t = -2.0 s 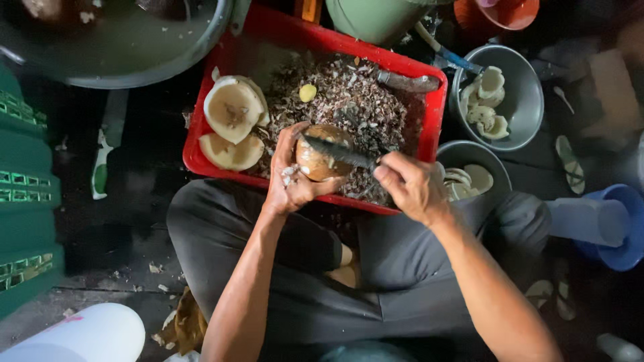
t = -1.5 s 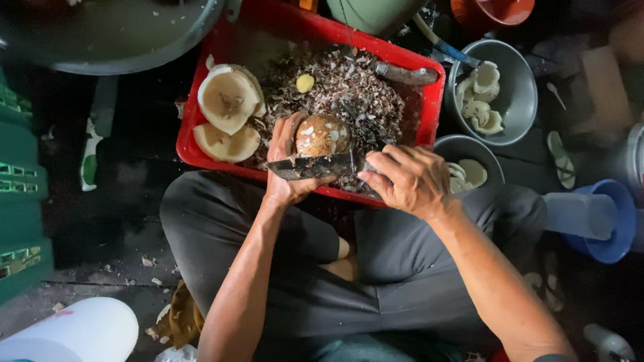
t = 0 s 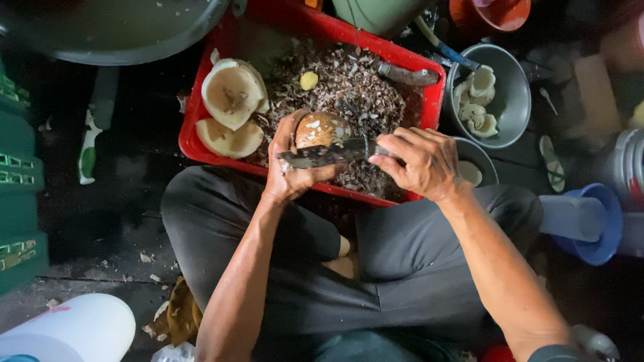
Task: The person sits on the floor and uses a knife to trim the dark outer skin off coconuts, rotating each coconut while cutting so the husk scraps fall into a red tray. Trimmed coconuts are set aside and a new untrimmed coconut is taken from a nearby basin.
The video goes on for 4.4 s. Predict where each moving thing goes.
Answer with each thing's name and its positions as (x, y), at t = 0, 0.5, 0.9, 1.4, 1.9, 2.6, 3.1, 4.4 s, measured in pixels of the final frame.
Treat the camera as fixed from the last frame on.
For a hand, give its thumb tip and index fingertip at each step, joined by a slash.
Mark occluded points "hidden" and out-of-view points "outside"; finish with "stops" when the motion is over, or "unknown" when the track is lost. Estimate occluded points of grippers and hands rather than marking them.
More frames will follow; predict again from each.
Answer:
large dark-bladed knife: (342, 152) (369, 143) (340, 158) (372, 141) (378, 141) (391, 147) (338, 161) (362, 146)
left hand: (341, 164)/(308, 111) (343, 174)/(315, 117) (344, 171)/(316, 116) (345, 177)/(314, 119) (347, 171)/(315, 114) (342, 189)/(296, 110) (344, 171)/(311, 117) (344, 171)/(316, 118)
right hand: (371, 163)/(383, 149) (395, 159)/(399, 156) (369, 168)/(378, 155) (393, 157)/(398, 156) (386, 155)/(391, 171) (401, 158)/(400, 172) (363, 176)/(378, 167) (388, 153)/(401, 149)

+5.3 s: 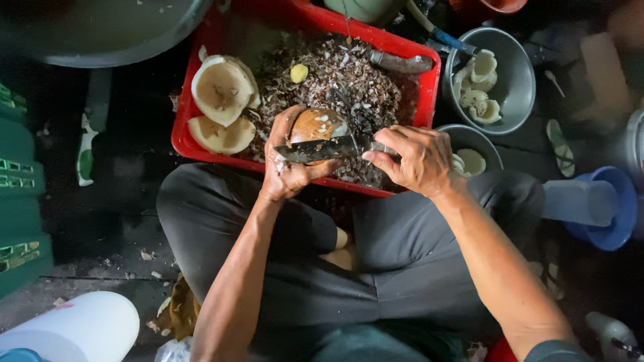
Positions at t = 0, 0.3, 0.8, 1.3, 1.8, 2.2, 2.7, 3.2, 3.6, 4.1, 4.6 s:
large dark-bladed knife: (337, 148) (410, 87) (321, 151) (401, 100) (332, 139) (380, 116) (350, 140) (362, 136) (345, 150) (416, 90) (384, 89)
left hand: (337, 162)/(304, 109) (334, 163)/(302, 108) (333, 160)/(298, 107) (334, 163)/(298, 106) (339, 168)/(303, 108) (337, 166)/(303, 109) (338, 164)/(303, 108) (338, 166)/(298, 108) (335, 163)/(302, 109) (334, 170)/(294, 109) (331, 173)/(287, 113)
right hand: (365, 158)/(383, 147) (412, 111)/(417, 122) (347, 166)/(368, 157) (409, 119)/(411, 124) (353, 155)/(370, 155) (399, 131)/(404, 136) (373, 155)/(387, 156) (381, 157)/(391, 161) (368, 163)/(386, 155) (431, 112)/(431, 130) (389, 121)/(398, 106)

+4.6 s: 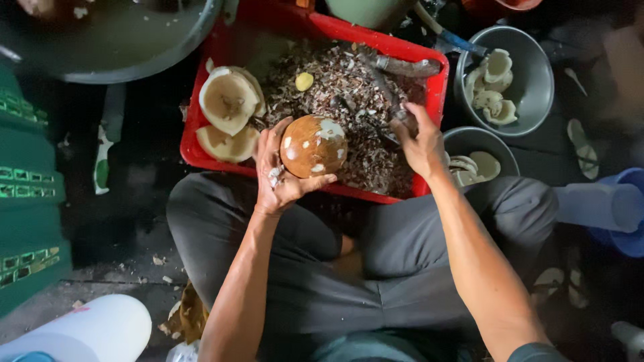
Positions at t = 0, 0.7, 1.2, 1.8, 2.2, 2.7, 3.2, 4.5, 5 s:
large dark-bladed knife: (388, 94) (375, 55) (349, 57) stops
small dark peeler: (365, 125) (365, 125) (365, 125) (378, 128) (383, 123) (365, 140) (354, 123) (364, 110) (333, 120)
left hand: (335, 180)/(290, 121) (334, 179)/(295, 118) (335, 179)/(296, 118) (334, 178)/(295, 109) (336, 181)/(300, 107) (338, 172)/(306, 107) (336, 167)/(300, 114) (340, 166)/(309, 116) (339, 165)/(308, 130)
right hand: (395, 126)/(405, 109) (394, 85)/(403, 52) (379, 116)/(385, 106) (377, 132)/(382, 118) (373, 136)/(375, 113) (347, 146)/(351, 124) (319, 124)/(320, 128) (329, 127)/(329, 122) (319, 128)/(314, 124)

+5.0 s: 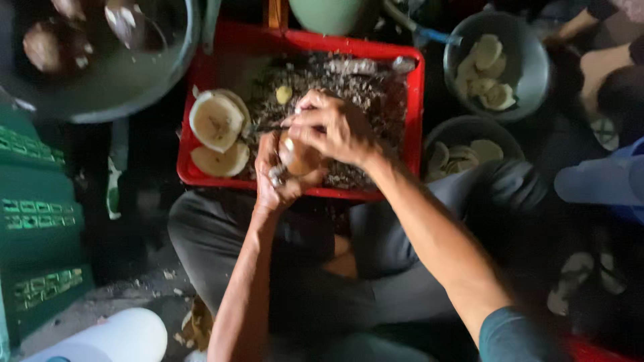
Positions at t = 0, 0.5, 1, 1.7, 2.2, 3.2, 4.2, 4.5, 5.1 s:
brown coconut: (300, 150) (299, 148) (301, 145) (310, 145) (308, 157) (312, 146) (313, 139) (314, 134) (307, 133)
small dark peeler: (276, 127) (268, 144) (272, 144) (336, 116) (275, 137) (326, 119) (312, 114) (321, 109) (326, 117)
left hand: (323, 168)/(290, 139) (321, 160)/(279, 120) (328, 165)/(287, 124) (331, 176)/(293, 115) (336, 164)/(292, 123) (334, 169)/(285, 115) (335, 154)/(295, 111) (334, 151)/(289, 111) (337, 148)/(286, 110)
right hand: (295, 136)/(292, 133) (290, 149)/(287, 141) (294, 146)/(292, 138) (349, 129)/(350, 124) (310, 144)/(308, 133) (337, 130)/(331, 134) (318, 127)/(319, 131) (326, 129)/(320, 135) (335, 121)/(325, 117)

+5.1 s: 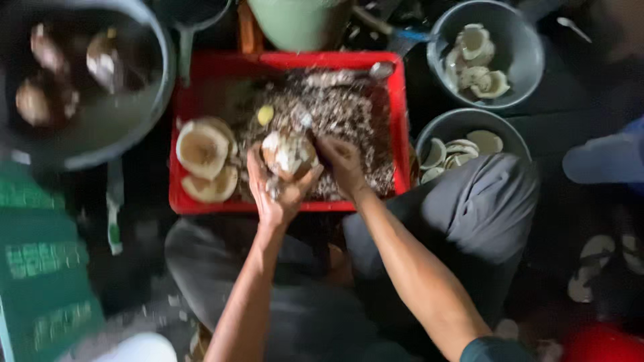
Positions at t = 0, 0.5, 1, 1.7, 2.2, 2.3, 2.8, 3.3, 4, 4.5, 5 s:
brown coconut: (289, 155) (294, 153) (293, 152) (289, 154) (293, 152) (286, 162) (282, 154) (275, 159) (278, 155) stops
small dark peeler: (310, 133) (285, 124) (297, 131) (311, 130) (283, 125) (252, 158) (313, 129) (300, 130) (291, 136) (290, 124) (281, 123)
left hand: (318, 166)/(266, 135) (317, 174)/(273, 126) (318, 170)/(267, 129) (315, 181)/(251, 131) (313, 174)/(267, 133) (314, 171)/(270, 126) (316, 170)/(247, 139) (284, 193)/(271, 129) (297, 175)/(249, 137) (297, 174)/(251, 131) (297, 169)/(250, 135)
right hand: (319, 136)/(309, 133) (289, 139)/(290, 137) (301, 142)/(297, 140) (323, 140)/(319, 146) (274, 136)/(277, 136) (280, 143)/(281, 144) (317, 134)/(314, 129) (312, 138)/(306, 139) (300, 146)/(296, 146) (280, 137)/(284, 141) (288, 143)/(282, 138)

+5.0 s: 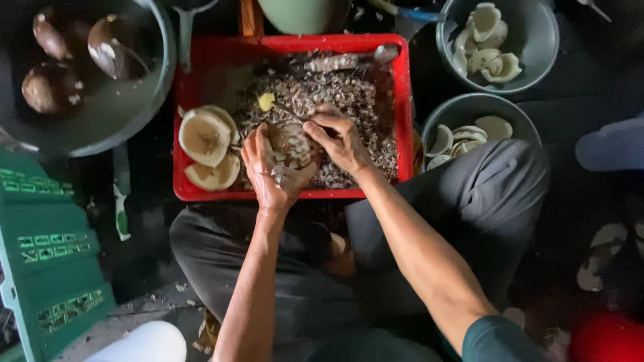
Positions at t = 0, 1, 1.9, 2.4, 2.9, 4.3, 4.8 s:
brown coconut: (292, 146) (295, 147) (299, 135) (298, 135) (301, 129) (328, 24) outside
small dark peeler: (296, 116) (297, 116) (330, 104) (301, 105) (288, 98) (290, 1) outside
left hand: (313, 162)/(266, 129) (308, 166)/(271, 128) (318, 158)/(270, 103) (319, 153)/(279, 104) (320, 144)/(276, 101) (350, 31)/outside outside
right hand: (304, 135)/(297, 131) (293, 136)/(297, 135) (329, 117)/(327, 122) (303, 115)/(305, 116) (290, 108)/(293, 108) outside outside

